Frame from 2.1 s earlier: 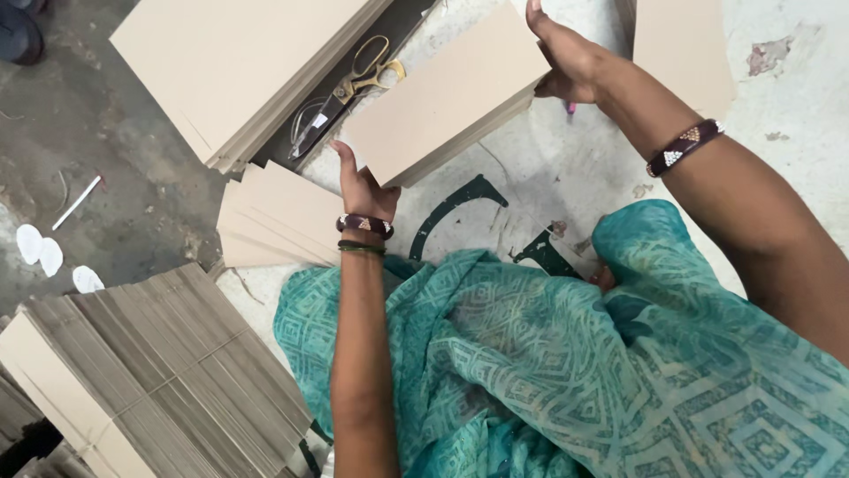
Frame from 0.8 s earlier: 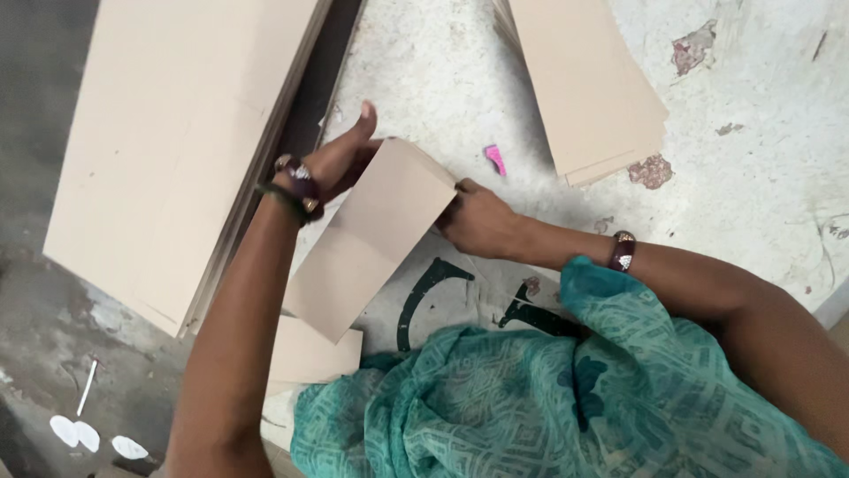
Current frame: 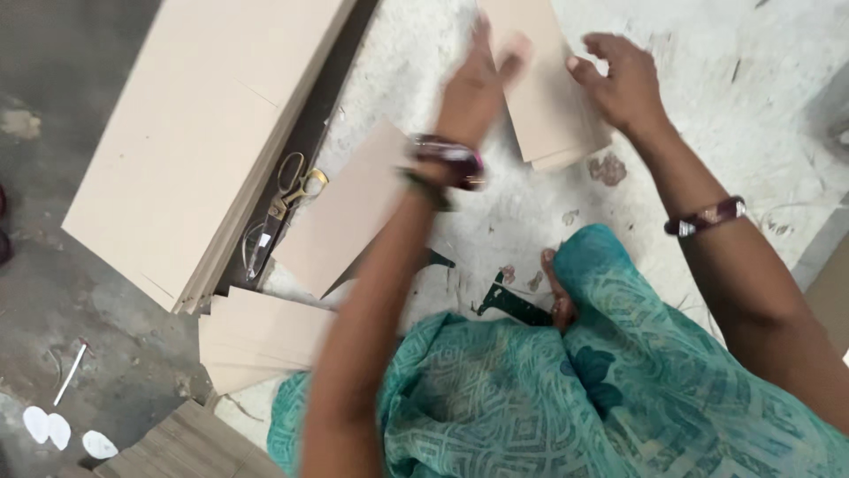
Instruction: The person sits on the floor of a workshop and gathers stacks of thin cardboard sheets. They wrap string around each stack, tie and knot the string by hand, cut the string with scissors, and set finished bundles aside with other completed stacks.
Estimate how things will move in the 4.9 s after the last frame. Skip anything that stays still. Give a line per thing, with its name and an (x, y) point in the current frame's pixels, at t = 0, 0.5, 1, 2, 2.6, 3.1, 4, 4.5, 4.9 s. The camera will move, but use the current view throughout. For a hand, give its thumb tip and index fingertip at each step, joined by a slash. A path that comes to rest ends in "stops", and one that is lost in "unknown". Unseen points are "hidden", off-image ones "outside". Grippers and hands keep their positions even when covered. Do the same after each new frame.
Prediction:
thick stack of cardboard sheets: (342, 210) (342, 210) (342, 210) (342, 210) (342, 210) (342, 210) (342, 210) (342, 210) (365, 211)
medium stack of cardboard sheets: (547, 80) (542, 81) (558, 119) (591, 197) (595, 188) (595, 173) (345, 184) stops
left hand: (507, 44)/(505, 37) (558, 101)/(551, 118) (604, 158)/(525, 126) (538, 243)/(490, 172) (537, 234)/(498, 166) (542, 223)/(501, 158) (286, 234)/(309, 239) (279, 230)/(308, 243) (240, 253)/(261, 204)
right hand: (571, 65)/(579, 58) (550, 89)/(564, 87) unknown

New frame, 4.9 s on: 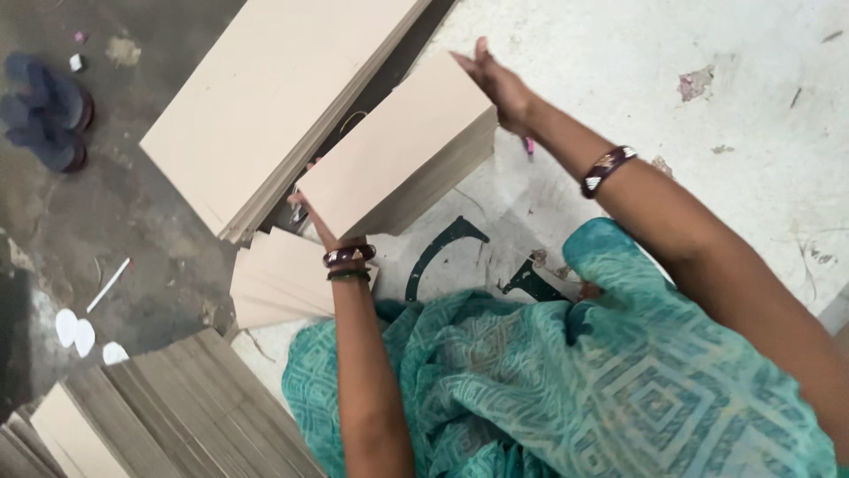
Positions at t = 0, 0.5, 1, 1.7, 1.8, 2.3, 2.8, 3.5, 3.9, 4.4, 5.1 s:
thin stack of cardboard sheets: (284, 279) (284, 279) (284, 279) (307, 263) (305, 265) (296, 278) (327, 301) (407, 261) (412, 253) (417, 246) (426, 259)
left hand: (289, 194)/(314, 158) (304, 191)/(312, 159) (264, 254)/(280, 228) (301, 281)/(303, 302) (308, 279)/(307, 299) (314, 282)/(315, 285) (287, 331)/(277, 318) (332, 275)/(327, 267) (344, 271)/(348, 253) (388, 270)/(346, 252) (375, 302)/(362, 281)
right hand: (480, 37)/(441, 52) (477, 61)/(437, 66) (550, 72)/(523, 84) (372, 241)/(361, 208) (366, 245)/(355, 209) (335, 282)/(337, 250) (382, 275)/(364, 261) (466, 233)/(455, 188) (479, 227)/(457, 200) (484, 211)/(469, 200) (511, 215)/(494, 193)

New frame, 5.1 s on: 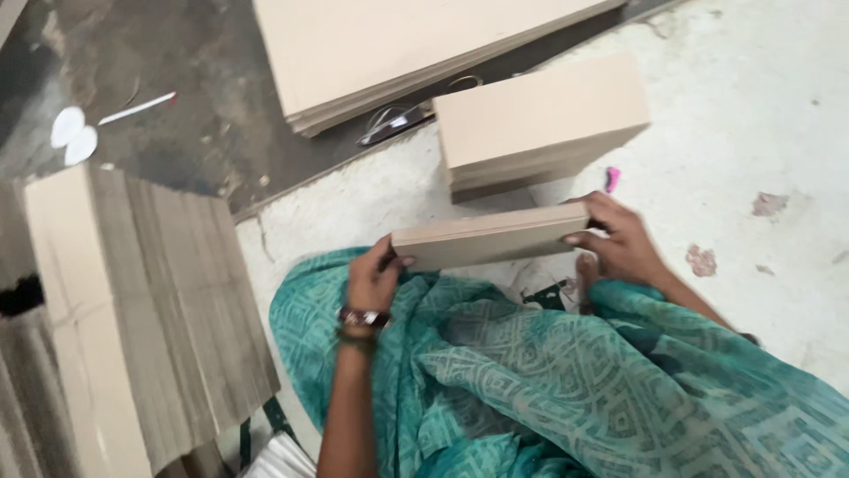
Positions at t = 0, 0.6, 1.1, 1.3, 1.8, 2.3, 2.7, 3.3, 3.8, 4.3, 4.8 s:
thin stack of cardboard sheets: (491, 235) (533, 98) (535, 110) (535, 107) (546, 105) (550, 105) (538, 107) hidden hidden hidden hidden
length of pale string: hidden (538, 206) (538, 206) (538, 206) (538, 206) (538, 206) (538, 206) (558, 184) (588, 153) (553, 98) (554, 137)
left hand: (403, 254)/(401, 230) (436, 107)/(424, 89) (440, 117)/(430, 101) (433, 119)/(416, 103) (403, 130)/(422, 82) (401, 141)/(428, 95) (392, 143)/(407, 99) (459, 230)/(456, 222) (430, 188)/(431, 181) (447, 137)/(454, 135) (451, 142)/(446, 146)
right hand: (571, 236)/(566, 210) (627, 75)/(632, 59) (623, 82)/(636, 60) (629, 76)/(630, 66) (698, 42)/(618, 30) (706, 53)/(618, 51) (691, 84)/(627, 66) (625, 185)/(610, 185) (706, 96)/(687, 127) (630, 124)/(627, 155) (570, 172)/(577, 177)

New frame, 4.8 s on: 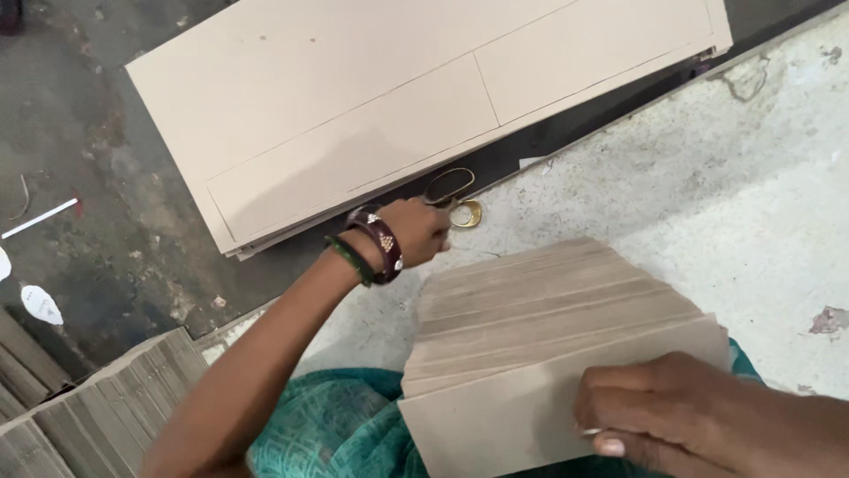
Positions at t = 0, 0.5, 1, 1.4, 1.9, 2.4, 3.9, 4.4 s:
length of pale string: (586, 430) (585, 452) outside outside outside outside outside outside
left hand: (444, 241)/(438, 239) (525, 372)/(504, 371) (553, 303)/(555, 292) (536, 300)/(533, 292) (540, 330)/(535, 331) (544, 311)/(528, 311) (550, 306)/(533, 305) (552, 316)/(533, 308)
right hand: (605, 448)/(614, 440) (590, 454)/(604, 474) outside outside outside/(683, 466) outside (592, 363)/(577, 282) (581, 356)/(562, 334)

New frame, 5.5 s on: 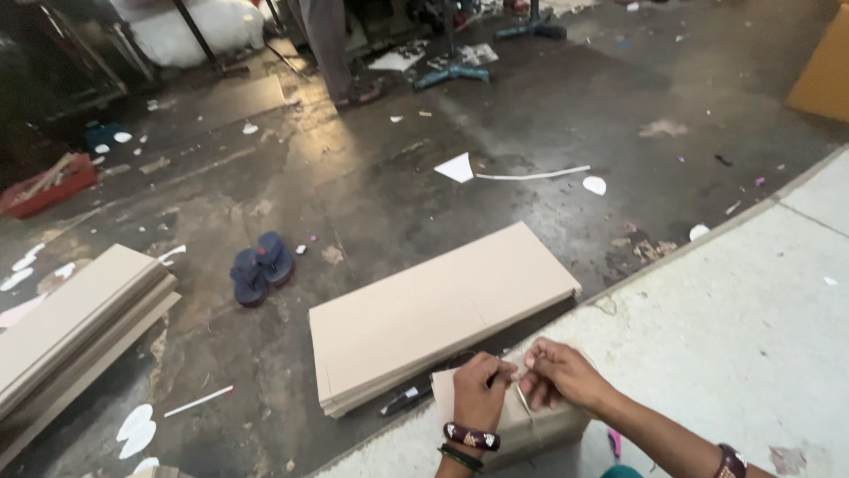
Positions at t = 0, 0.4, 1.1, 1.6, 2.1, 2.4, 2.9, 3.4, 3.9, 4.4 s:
thick stack of cardboard sheets: (515, 412) (515, 412) (515, 412) (515, 412) (515, 412) (515, 412) (515, 412) (524, 398) (524, 393) (526, 405)
length of pale string: (523, 396) (513, 388) (525, 367) (533, 390) (536, 394) (516, 394) (501, 412) (504, 398) (498, 391) (506, 397)
left hand: (506, 371)/(512, 370) (507, 369)/(509, 368) (522, 357)/(519, 362) (518, 360)/(519, 365) (508, 361)/(509, 373) (504, 354)/(502, 355) outside (512, 454)/(479, 364) (506, 448)/(463, 371) (489, 367)/(486, 385)
right hand: (533, 360)/(530, 366) (517, 376)/(515, 383) (586, 330)/(577, 329) (532, 403)/(506, 388) (537, 401)/(525, 397) (541, 414)/(531, 420) (524, 401)/(521, 409) (526, 404)/(517, 404) (532, 410)/(521, 410) (533, 400)/(514, 403)

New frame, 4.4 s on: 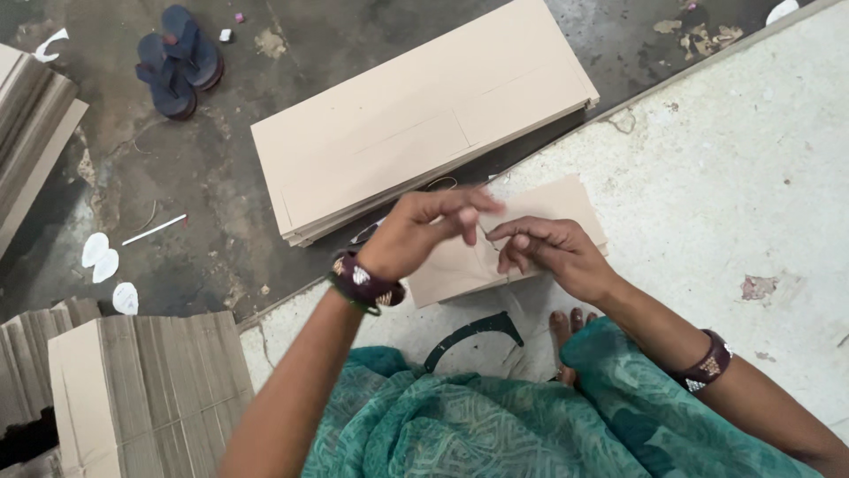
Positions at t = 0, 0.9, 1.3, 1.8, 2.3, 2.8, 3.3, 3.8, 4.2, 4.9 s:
thick stack of cardboard sheets: (507, 247) (508, 272) (517, 277) (502, 263) stops
length of pale string: (486, 244) (493, 279) (502, 287) (497, 265) (466, 257) (484, 265) (492, 270) (476, 256) (474, 231) (458, 254)
left hand: (468, 217)/(463, 236) (493, 200)/(484, 235) (492, 223)/(484, 249) (490, 275)/(485, 256) (470, 272)/(466, 269) (484, 268)/(473, 271) (491, 269)/(488, 275) (494, 252)/(490, 252) (483, 242)/(480, 246) (472, 259)/(469, 261)
right hand: (516, 242)/(494, 244) (529, 280)/(517, 295) (549, 291)/(532, 298) (478, 215)/(475, 229) (428, 216)/(424, 227) (499, 230)/(489, 242) (512, 228)/(507, 242) (433, 233)/(430, 242) (508, 193)/(489, 196) (443, 252)/(433, 251)

